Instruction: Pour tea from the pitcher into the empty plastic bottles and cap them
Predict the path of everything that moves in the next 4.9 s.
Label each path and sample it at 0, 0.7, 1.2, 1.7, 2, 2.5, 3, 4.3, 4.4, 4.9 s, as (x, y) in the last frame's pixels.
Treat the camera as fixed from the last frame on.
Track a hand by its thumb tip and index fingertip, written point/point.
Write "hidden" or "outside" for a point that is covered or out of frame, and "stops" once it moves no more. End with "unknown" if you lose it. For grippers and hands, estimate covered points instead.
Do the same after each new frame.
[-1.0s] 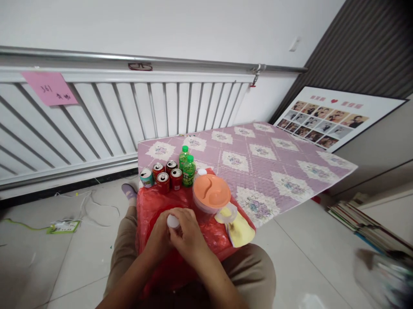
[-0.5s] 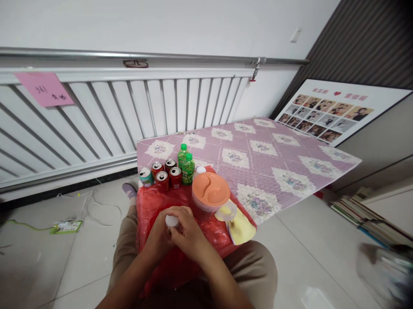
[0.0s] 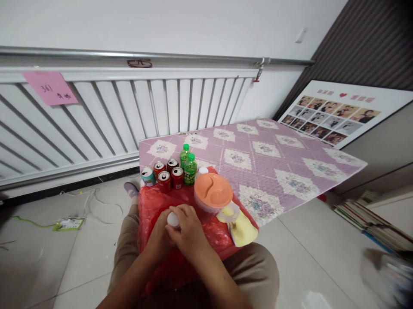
clear plastic bottle: (172, 226) (175, 225) (175, 226) (175, 225) (171, 219) (171, 217) stops
white bottle cap: (172, 220) (198, 232) (213, 233) stops
clear pitcher with orange lid: (212, 197) (212, 197) (212, 197) (212, 197) (212, 197) (212, 197) (213, 197) (221, 198) (222, 198) (216, 209)
left hand: (178, 224)/(177, 216) (181, 230)/(174, 211) (180, 230)/(174, 211) (181, 230)/(174, 210) (176, 223)/(169, 204) stops
right hand: (170, 225)/(168, 208) (195, 236)/(195, 222) (213, 234)/(210, 225) (214, 237)/(211, 230) (215, 237)/(211, 229) (211, 234)/(211, 228) (236, 213)/(236, 209) unknown

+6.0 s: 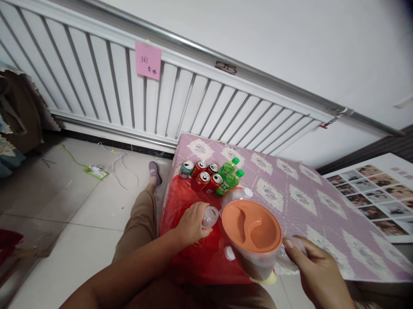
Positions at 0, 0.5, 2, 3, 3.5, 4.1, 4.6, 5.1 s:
right hand: (279, 240)/(280, 244) (276, 239)/(277, 244) (275, 232)/(279, 244) stops

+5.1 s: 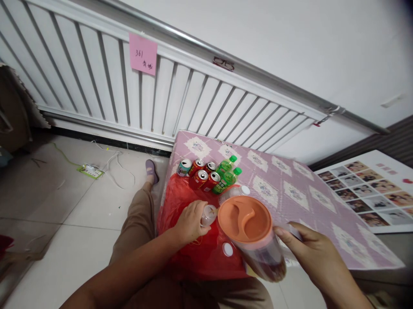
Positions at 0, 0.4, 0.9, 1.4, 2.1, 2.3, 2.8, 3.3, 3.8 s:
right hand: (273, 228)/(280, 241) (272, 227)/(281, 242) (271, 226)/(277, 238) (269, 224)/(274, 236) (267, 225)/(274, 237) (268, 224)/(276, 237) (268, 222)/(278, 238) (267, 224)/(274, 236) (267, 222)/(273, 235)

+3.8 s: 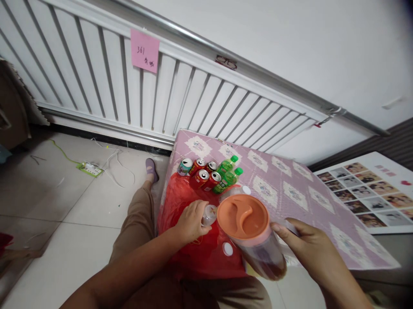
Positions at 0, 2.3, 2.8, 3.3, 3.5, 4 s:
right hand: (269, 223)/(275, 236) (268, 223)/(283, 241) (267, 223)/(280, 240) (267, 223)/(280, 240) (266, 223)/(278, 239) (265, 224)/(273, 237)

